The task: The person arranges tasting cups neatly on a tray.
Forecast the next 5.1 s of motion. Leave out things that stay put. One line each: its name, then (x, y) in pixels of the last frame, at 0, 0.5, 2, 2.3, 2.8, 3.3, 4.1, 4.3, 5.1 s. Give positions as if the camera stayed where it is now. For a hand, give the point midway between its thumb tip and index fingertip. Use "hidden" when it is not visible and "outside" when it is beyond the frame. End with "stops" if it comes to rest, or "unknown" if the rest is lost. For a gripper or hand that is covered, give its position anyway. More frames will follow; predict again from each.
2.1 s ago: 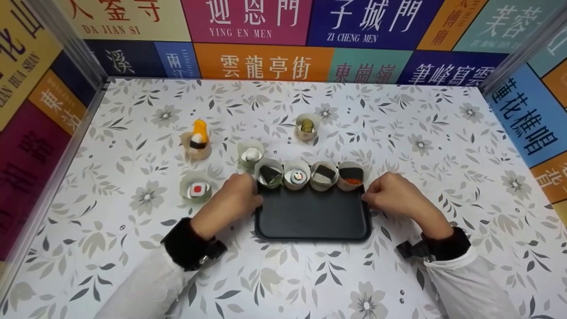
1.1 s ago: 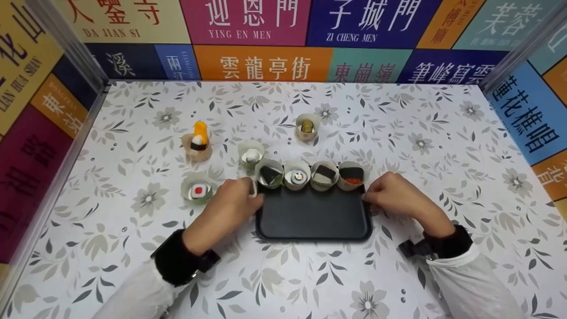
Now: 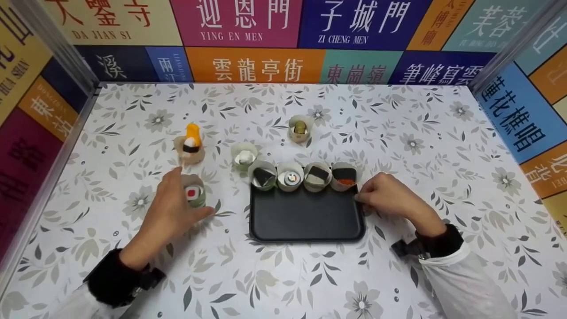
paper cup with red-centered square sushi roll: (192, 192) (193, 192) (213, 186) (236, 188) (275, 192) (301, 192) (335, 206) (344, 208) (353, 216)
left hand: (211, 195) (208, 197) (224, 184) (247, 185) (286, 189) (310, 190) (341, 205) (349, 207) (354, 216)

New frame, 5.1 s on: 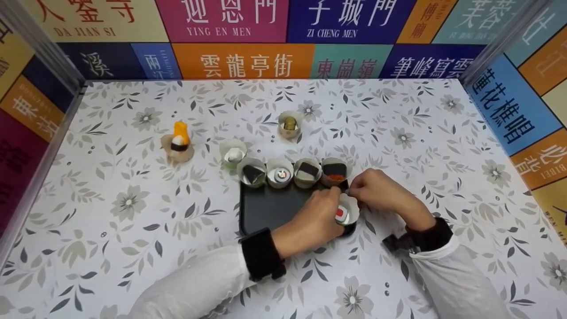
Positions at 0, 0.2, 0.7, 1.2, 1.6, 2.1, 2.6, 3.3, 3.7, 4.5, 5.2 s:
left hand: (344, 212) (344, 211) (344, 209) (333, 204) (310, 197) (257, 186) (234, 162) (235, 150) (238, 151) stops

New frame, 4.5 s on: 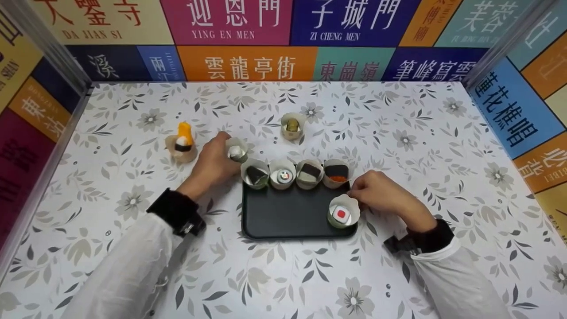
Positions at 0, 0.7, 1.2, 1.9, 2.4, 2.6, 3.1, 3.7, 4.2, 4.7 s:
paper cup with white rice ball: (236, 152) (233, 149) (252, 165) (287, 186) (306, 200) (311, 202) (317, 205) (316, 211) stops
left hand: (243, 150) (243, 148) (262, 163) (298, 185) (314, 198) (318, 200) (322, 206) (318, 211) (317, 210) (305, 199)

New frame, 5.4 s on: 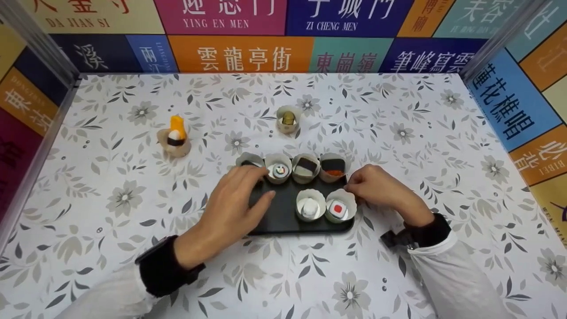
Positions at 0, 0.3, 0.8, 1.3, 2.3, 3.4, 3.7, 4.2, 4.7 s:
paper cup with orange-topped sushi: (175, 140) (175, 140) (175, 140) (175, 140) (177, 138) (183, 139) (193, 144) (219, 161) (251, 182)
left hand: (275, 178) (248, 159) (203, 133) (181, 126) (185, 137) (192, 141) (203, 147) (230, 162) (260, 184)

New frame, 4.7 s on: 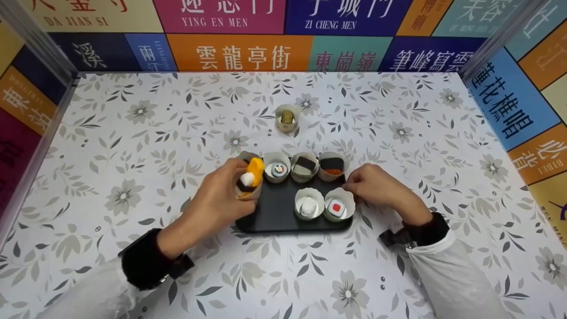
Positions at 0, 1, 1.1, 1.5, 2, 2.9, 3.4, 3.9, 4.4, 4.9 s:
paper cup with orange-topped sushi: (249, 181) (281, 199) (281, 200) (282, 203) stops
left hand: (258, 183) (287, 203) (288, 203) (288, 205) (289, 205) (286, 201) (277, 193) (279, 155) (275, 112) (283, 98)

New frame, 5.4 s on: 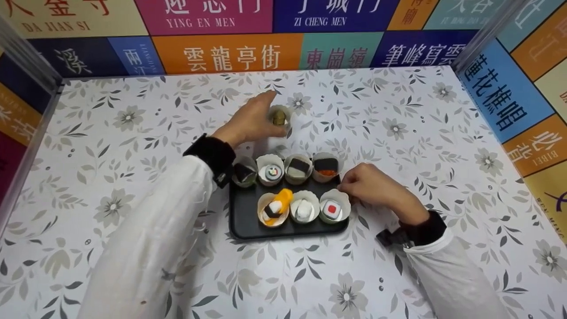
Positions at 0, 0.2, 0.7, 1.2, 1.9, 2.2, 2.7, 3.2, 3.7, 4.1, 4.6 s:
paper cup with olive-green food: (279, 119) (281, 119) (280, 120) (279, 121) (271, 113) (259, 106) (241, 109) (227, 131) (225, 162) (233, 188) (239, 204)
left hand: (287, 108) (292, 117) (289, 120) (287, 120) (278, 114) (266, 107) (254, 110) (240, 127) (236, 159) (246, 186) (251, 202)

